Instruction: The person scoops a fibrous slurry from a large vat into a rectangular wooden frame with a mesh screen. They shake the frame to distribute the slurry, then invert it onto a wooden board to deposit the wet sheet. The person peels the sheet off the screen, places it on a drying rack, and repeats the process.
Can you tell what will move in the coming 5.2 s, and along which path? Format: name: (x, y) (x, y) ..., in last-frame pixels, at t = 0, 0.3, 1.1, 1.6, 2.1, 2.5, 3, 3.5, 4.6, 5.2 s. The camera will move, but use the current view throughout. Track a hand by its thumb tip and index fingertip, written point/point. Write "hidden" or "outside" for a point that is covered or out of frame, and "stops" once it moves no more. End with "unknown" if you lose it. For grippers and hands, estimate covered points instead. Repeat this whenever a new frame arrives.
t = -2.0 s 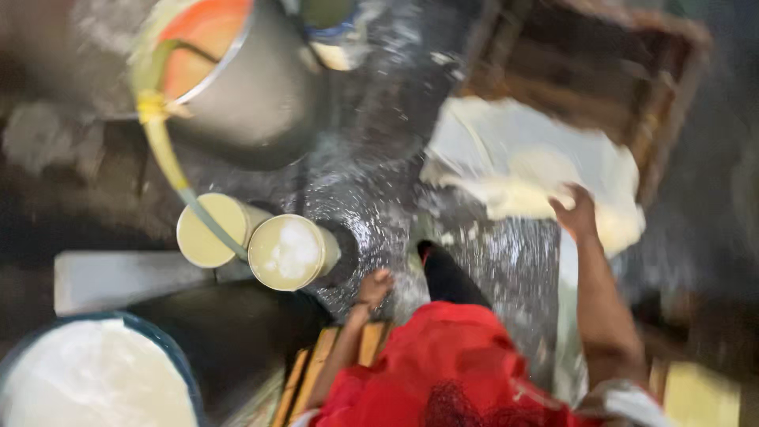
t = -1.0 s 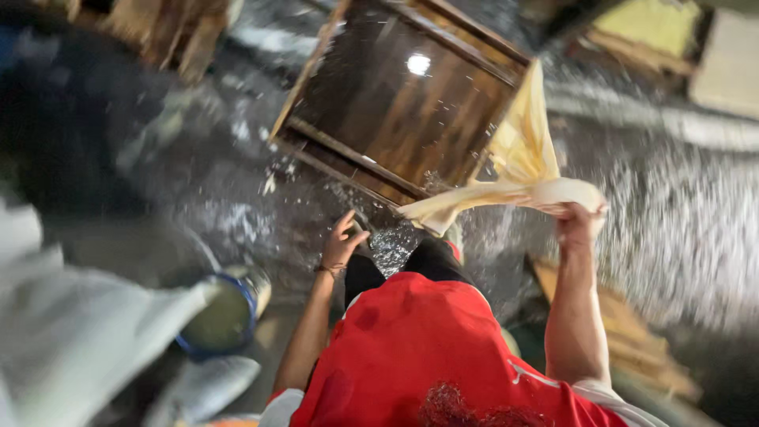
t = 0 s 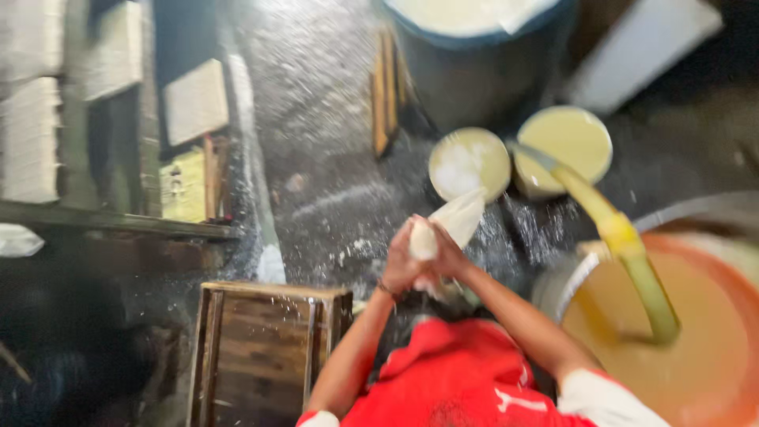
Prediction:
white straining cloth: (434, 235) (411, 251) (325, 293) (362, 283) (345, 301) (344, 278) (364, 303) outside outside hidden
left hand: (432, 248)/(425, 227) (409, 271)/(400, 233) (361, 294)/(335, 266) (381, 333)/(346, 267) (361, 307)/(328, 259) (370, 276)/(351, 253) (358, 292)/(356, 280) outside outside outside
right hand: (418, 260)/(428, 210) (416, 249)/(423, 224) (323, 324)/(319, 293) (382, 296)/(388, 267) (374, 321)/(373, 297) (361, 308)/(351, 261) (394, 331)/(384, 325) (411, 287)/(411, 279) (367, 333)/(367, 328) (374, 301)/(381, 301)

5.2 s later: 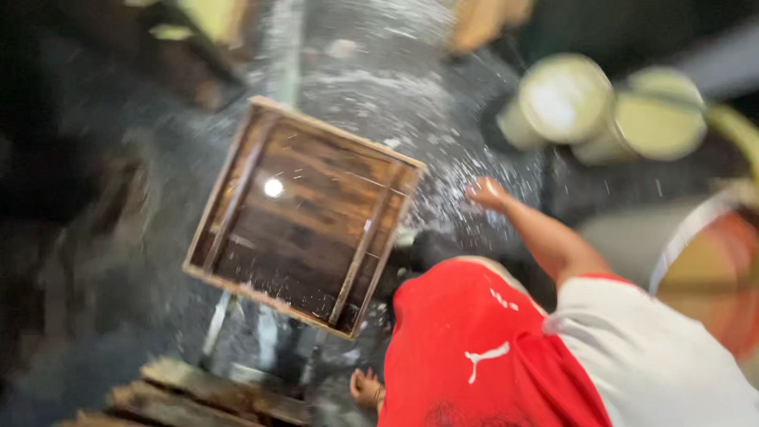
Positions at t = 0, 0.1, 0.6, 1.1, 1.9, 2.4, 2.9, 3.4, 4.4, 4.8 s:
left hand: (345, 361)/(348, 363) (329, 356)/(331, 354) (325, 267)/(323, 262) (474, 229)/(472, 227) (528, 210)/(520, 216) (647, 143)/(636, 143) (671, 141)/(662, 148) (604, 128)/(592, 127) (616, 141)/(602, 139) (625, 143)/(614, 142)
right hand: (460, 194)/(463, 196) (478, 204)/(479, 203) (640, 292)/(640, 286) (727, 359)/(730, 356) (672, 328)/(678, 328) (683, 345)/(695, 354) (688, 344)/(699, 355) (696, 351)/(698, 358) (681, 350)/(682, 356) (676, 352)/(676, 359)

